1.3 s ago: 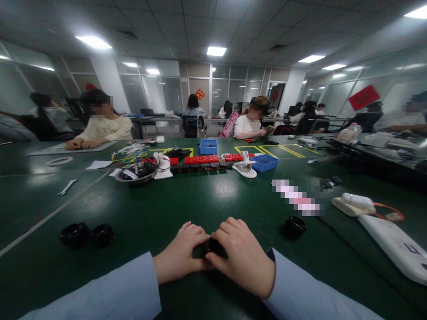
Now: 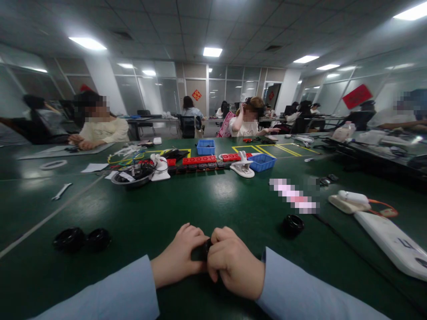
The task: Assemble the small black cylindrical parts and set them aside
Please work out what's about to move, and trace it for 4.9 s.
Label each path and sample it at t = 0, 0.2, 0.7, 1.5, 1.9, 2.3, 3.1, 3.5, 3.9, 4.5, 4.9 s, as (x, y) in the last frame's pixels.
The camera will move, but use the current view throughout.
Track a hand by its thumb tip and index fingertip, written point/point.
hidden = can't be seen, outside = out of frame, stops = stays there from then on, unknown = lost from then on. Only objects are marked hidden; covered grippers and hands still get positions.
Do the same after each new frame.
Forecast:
black threaded ring: (207, 247) (211, 250) (212, 248) (212, 255) (211, 252) (211, 247) (213, 247) (211, 255) (206, 246) (213, 247) (213, 248)
left hand: (209, 267)/(206, 254) (213, 269)/(209, 252) (212, 267)/(209, 251) (212, 270)/(203, 258) (210, 272)/(207, 254) (211, 270)/(212, 245) (209, 267)/(210, 249) (209, 267)/(205, 255) (208, 269)/(208, 252) stops
right hand: (217, 262)/(217, 283) (219, 251)/(210, 252) (205, 261)/(214, 248) (222, 264)/(206, 261) (212, 260)/(208, 275) (213, 246)/(204, 231) (208, 255)/(206, 244) (220, 263)/(202, 260) (215, 262)/(211, 283) (204, 256)/(209, 239) (207, 256)/(209, 246)

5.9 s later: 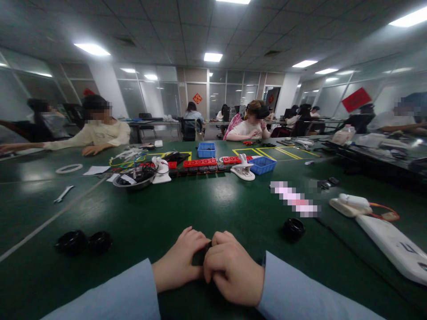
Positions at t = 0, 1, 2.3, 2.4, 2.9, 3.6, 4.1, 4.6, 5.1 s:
black threaded ring: (207, 249) (208, 247) (212, 249) (211, 246) (212, 250) (217, 249) (212, 248) (211, 250) (215, 249)
black cylindrical body: (200, 258) (214, 254) (217, 254) (216, 254) (220, 254) (222, 254) (219, 256) (215, 258) (221, 254)
left hand: (209, 273)/(209, 257) (205, 263)/(218, 234) (221, 235)/(205, 225) (215, 237)/(211, 222) (210, 268)/(222, 247) (222, 258)/(205, 248) (219, 253)/(209, 239) (204, 263)/(220, 246) (219, 260)/(203, 244)
right hand: (218, 271)/(211, 284) (215, 272)/(208, 240) (210, 270)/(210, 249) (211, 272)/(208, 248) (215, 277)/(207, 254) (210, 276)/(213, 254) (210, 277)/(210, 255) (211, 277)/(207, 255) (210, 277)/(213, 254)

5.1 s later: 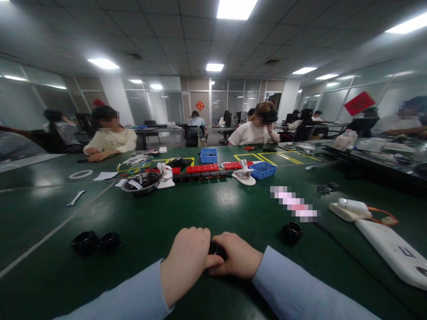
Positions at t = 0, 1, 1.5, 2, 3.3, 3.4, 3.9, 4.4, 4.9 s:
black threaded ring: (216, 250) (215, 251) (214, 247) (214, 249) (213, 253) (213, 253) (213, 259) (215, 253) (213, 254)
left hand: (220, 261)/(205, 245) (216, 267)/(212, 247) (226, 253)/(205, 244) (221, 255)/(209, 237) (223, 272)/(205, 249) (220, 277)/(213, 247) (207, 268)/(225, 258) (218, 267)/(208, 252) (222, 274)/(211, 248)

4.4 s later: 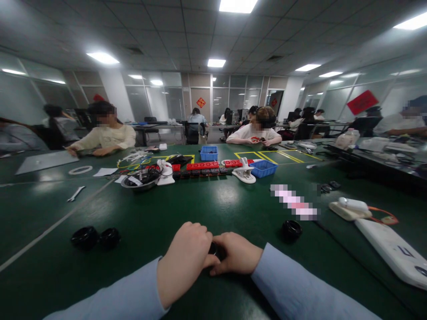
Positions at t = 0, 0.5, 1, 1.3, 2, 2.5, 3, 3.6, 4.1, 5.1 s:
left hand: (217, 263)/(206, 248) (221, 270)/(209, 244) (207, 263)/(220, 255) (213, 264)/(208, 252) (222, 266)/(208, 244) (206, 266)/(225, 253) (213, 266)/(210, 249) (222, 262)/(209, 246) (205, 264)/(223, 253) (220, 262)/(212, 242)

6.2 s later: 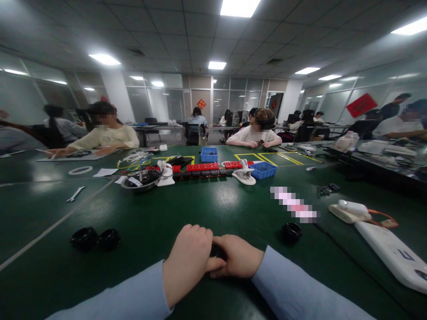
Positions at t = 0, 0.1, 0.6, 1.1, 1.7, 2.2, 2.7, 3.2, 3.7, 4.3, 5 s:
black cylindrical body: (222, 257) (222, 257) (217, 259) (217, 259) (221, 257) (217, 260) (218, 257) (216, 259) (216, 259) (220, 256) (214, 261)
left hand: (223, 264)/(208, 247) (224, 263)/(209, 247) (210, 270)/(221, 249) (210, 269)/(216, 251) (221, 264)/(207, 248) (207, 267)/(220, 249) (213, 265)/(206, 249) (218, 258)/(206, 239) (213, 266)/(216, 249) (222, 261)/(205, 249) (206, 262)/(222, 246)
right hand: (212, 281)/(208, 250) (212, 281)/(208, 252) (213, 281)/(205, 253) (213, 280)/(206, 254) (212, 280)/(209, 252) (213, 280)/(205, 252) (213, 282)/(209, 253) (214, 282)/(211, 259) (214, 282)/(207, 259) (211, 280)/(213, 255) (213, 281)/(208, 254)

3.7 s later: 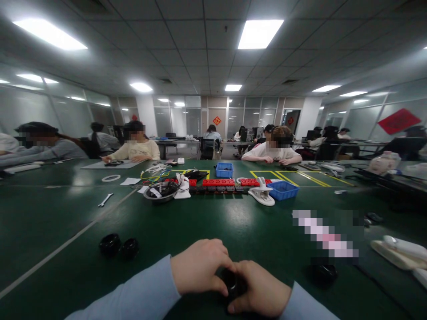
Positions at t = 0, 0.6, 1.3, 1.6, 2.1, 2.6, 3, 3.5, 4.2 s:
black threaded ring: (228, 278) (232, 280) (233, 280) (231, 279) (234, 281) (231, 284) (230, 279) (230, 279) (260, 242)
black cylindrical body: (234, 289) (238, 287) (232, 292) (234, 290) (239, 287) (235, 296) (228, 290) (221, 286) (223, 282)
left hand: (232, 297)/(235, 277) (242, 293)/(222, 275) (225, 290)/(242, 275) (227, 295)/(229, 277) (235, 291)/(224, 278) (237, 303)/(220, 268) (217, 299)/(216, 252) (228, 303)/(228, 276) (225, 297)/(225, 276)
right hand: (232, 318)/(223, 288) (228, 315)/(229, 283) (231, 317)/(225, 282) (231, 316)/(225, 280) (230, 315)/(230, 285) outside/(223, 274) (225, 295)/(227, 253) (222, 305)/(220, 268) (254, 244)/(256, 224)

